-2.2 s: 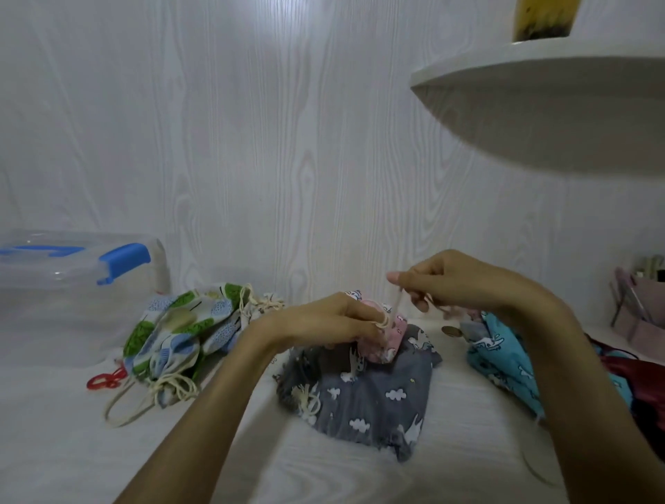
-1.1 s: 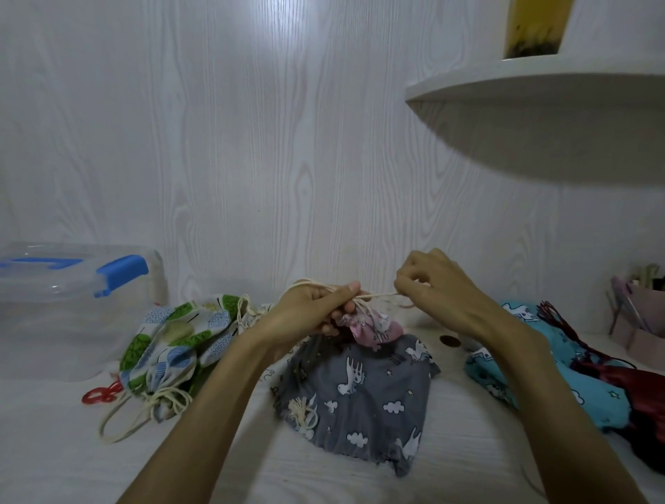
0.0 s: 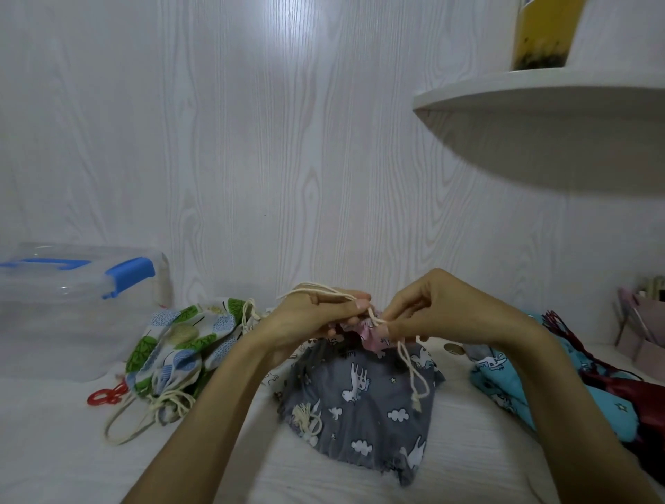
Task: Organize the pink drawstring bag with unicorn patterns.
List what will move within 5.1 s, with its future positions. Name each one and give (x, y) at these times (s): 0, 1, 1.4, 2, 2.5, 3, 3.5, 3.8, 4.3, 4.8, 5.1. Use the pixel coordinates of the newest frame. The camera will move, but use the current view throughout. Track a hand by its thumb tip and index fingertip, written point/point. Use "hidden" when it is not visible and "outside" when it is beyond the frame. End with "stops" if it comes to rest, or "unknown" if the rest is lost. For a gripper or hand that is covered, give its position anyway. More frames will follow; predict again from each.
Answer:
pink unicorn drawstring bag: (366, 333) (375, 337) (373, 331) (379, 326) (374, 321) (375, 332) (373, 311) (368, 317) (359, 322) (351, 327) (349, 314)
left hand: (369, 304)/(374, 300) (369, 302)/(361, 300) (364, 294)/(361, 283) (366, 302)/(362, 299) (358, 292)/(355, 293) (367, 306)/(362, 305) (346, 283)/(357, 285) (336, 288)/(345, 294) (334, 312)/(324, 341) (337, 344)/(335, 363) (340, 291)/(341, 310)
right hand: (375, 332)/(374, 332) (367, 316)/(364, 319) (364, 305)/(355, 302) (404, 281)/(408, 285) (408, 256)/(405, 257) (387, 310)/(378, 289) (392, 287)/(395, 296) (385, 296)/(389, 306) (365, 301)/(369, 311) (348, 332)/(348, 321) (346, 307)/(347, 309)

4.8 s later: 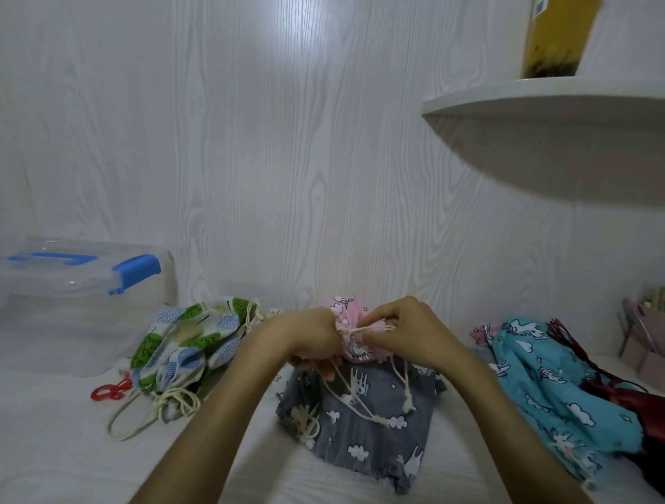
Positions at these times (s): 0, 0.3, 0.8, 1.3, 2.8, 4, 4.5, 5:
pink unicorn drawstring bag: (355, 329) (353, 317) (356, 310) (366, 335) (368, 339) (376, 332) (372, 335) (367, 332)
left hand: (341, 346)/(339, 365) (345, 294)/(346, 312) (336, 267)/(351, 268) (362, 303)/(370, 307) (369, 310)/(368, 336) (368, 321)/(365, 311) (366, 305)/(364, 297) (364, 300)/(352, 307)
right hand: (352, 335)/(352, 324) (350, 310)/(352, 312) (360, 289)/(359, 299) (381, 303)/(388, 329) (378, 336)/(366, 282) (365, 319)/(356, 308) (366, 317)/(365, 316) (364, 308)/(354, 312)

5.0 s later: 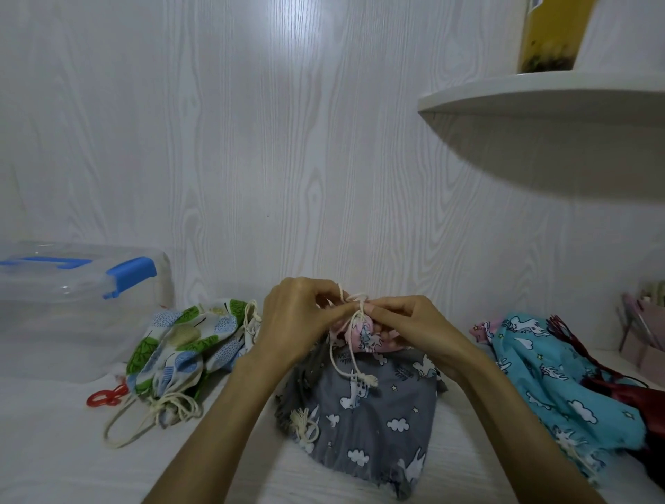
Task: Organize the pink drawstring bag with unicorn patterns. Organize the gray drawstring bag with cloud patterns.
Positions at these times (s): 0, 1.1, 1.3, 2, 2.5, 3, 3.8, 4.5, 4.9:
pink unicorn drawstring bag: (367, 333) (371, 330) (373, 329) (358, 327) (359, 287) (241, 291) (206, 326) stops
gray cloud drawstring bag: (362, 418) (362, 418) (362, 418) (362, 418) (362, 418) (362, 418) (373, 381) (377, 362) (373, 367)
left hand: (364, 300)/(351, 307) (357, 299)/(358, 302) (359, 299)/(361, 304) (327, 301)/(310, 276) (342, 298)/(317, 253) (213, 284)/(216, 270) (335, 436)/(340, 410) (304, 385)/(313, 381) (334, 411)/(324, 412)
right hand: (363, 308)/(353, 312) (386, 297)/(390, 301) (386, 295)/(391, 302) (377, 345)/(385, 304) (376, 250)/(375, 251) (282, 291)/(276, 283) (398, 452)/(378, 412) (427, 386)/(427, 377) (375, 419)/(394, 387)

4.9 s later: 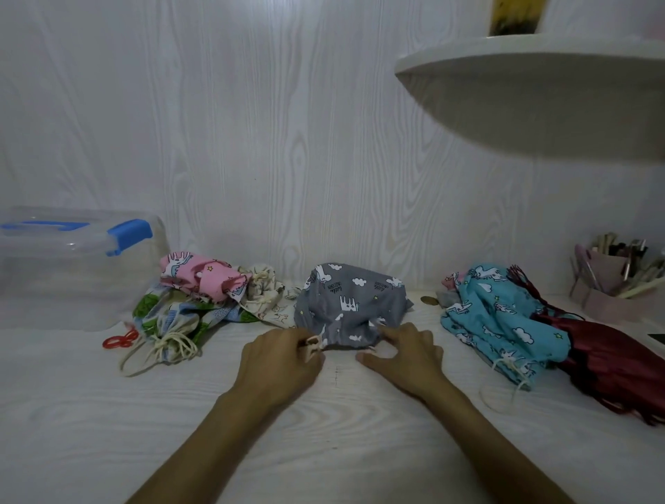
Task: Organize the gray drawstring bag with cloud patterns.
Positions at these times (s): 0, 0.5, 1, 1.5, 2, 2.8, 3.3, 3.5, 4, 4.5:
gray cloud drawstring bag: (351, 306) (360, 300) (359, 300) (360, 307) (365, 298) (358, 299) (355, 306) (356, 307) (337, 271) (332, 278)
left hand: (319, 343)/(312, 345) (311, 316)/(320, 328) (254, 307)/(257, 319) (313, 342)/(308, 334) (281, 319)/(286, 326) (327, 330)/(314, 354) (307, 337)/(309, 320) (319, 345)/(313, 375) (310, 272)/(314, 281) (301, 246)/(310, 248)
right hand: (354, 349)/(372, 326) (390, 315)/(390, 304) (440, 325)/(444, 317) (393, 344)/(399, 328) (435, 322)/(432, 326) (363, 329)/(366, 337) (359, 340)/(359, 342) (354, 343)/(355, 344) (345, 287)/(350, 293) (336, 275)/(339, 283)

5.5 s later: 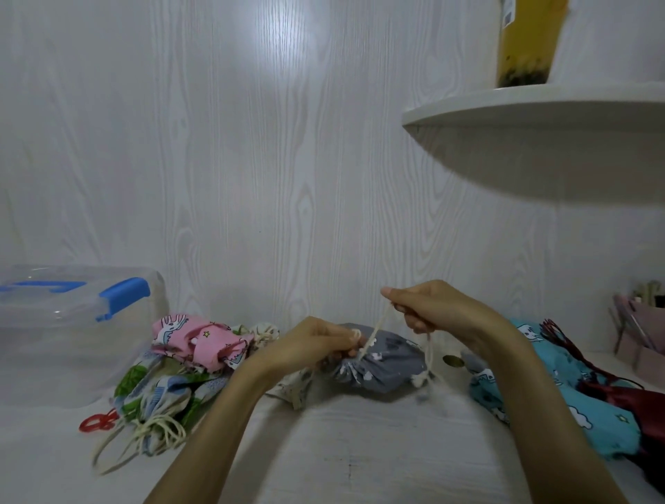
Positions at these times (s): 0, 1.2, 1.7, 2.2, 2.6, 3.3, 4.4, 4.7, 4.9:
gray cloud drawstring bag: (378, 362) (381, 355) (379, 357) (374, 360) (375, 362) (376, 361) (370, 359) (368, 343) (371, 344)
left hand: (360, 334)/(368, 348) (354, 312)/(368, 326) (350, 317)/(367, 322) (355, 319)/(368, 322) (351, 332)/(356, 331) (355, 321)/(354, 314) (343, 328)/(345, 319) (310, 281)/(335, 310) (296, 285)/(299, 317)
right hand: (378, 287)/(399, 314) (372, 288)/(381, 315) (377, 319)/(373, 311) (353, 331)/(360, 333) (352, 341)/(344, 332) (356, 331)/(348, 328) (354, 332)/(348, 324) (380, 297)/(379, 311) (398, 299)/(398, 314)

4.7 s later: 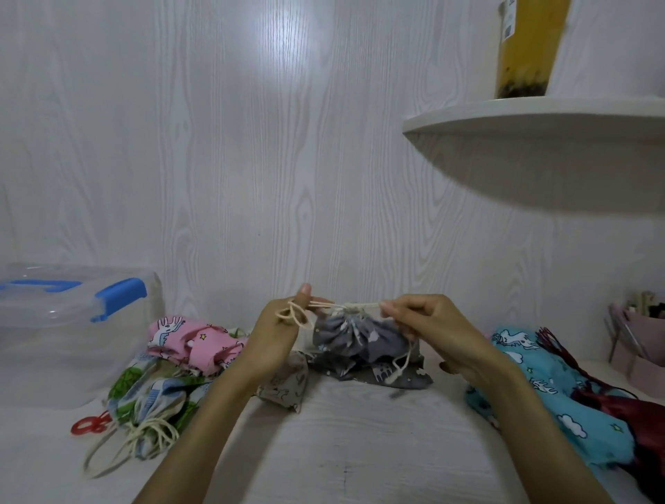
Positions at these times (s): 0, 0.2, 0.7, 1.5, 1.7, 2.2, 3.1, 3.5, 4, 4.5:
gray cloud drawstring bag: (366, 348) (368, 349) (360, 368) (348, 366) (347, 361) (351, 351) (379, 380) (377, 376) (373, 362) (371, 361)
left hand: (309, 285)/(333, 314) (294, 288)/(297, 321) (311, 300)/(309, 317) (336, 341)/(330, 350) (327, 330)/(320, 352) (319, 298)/(332, 299) (383, 369)/(362, 392) (352, 338)/(363, 364) (340, 316)/(352, 339) (345, 319)/(357, 326)
right hand: (379, 303)/(377, 316) (396, 305)/(396, 319) (350, 363)/(352, 365) (330, 366)/(339, 343) (336, 357)/(343, 342) (350, 319)/(348, 332) (337, 298)/(346, 332) (360, 351)/(343, 333) (372, 311)/(373, 328) (361, 317)/(358, 323)

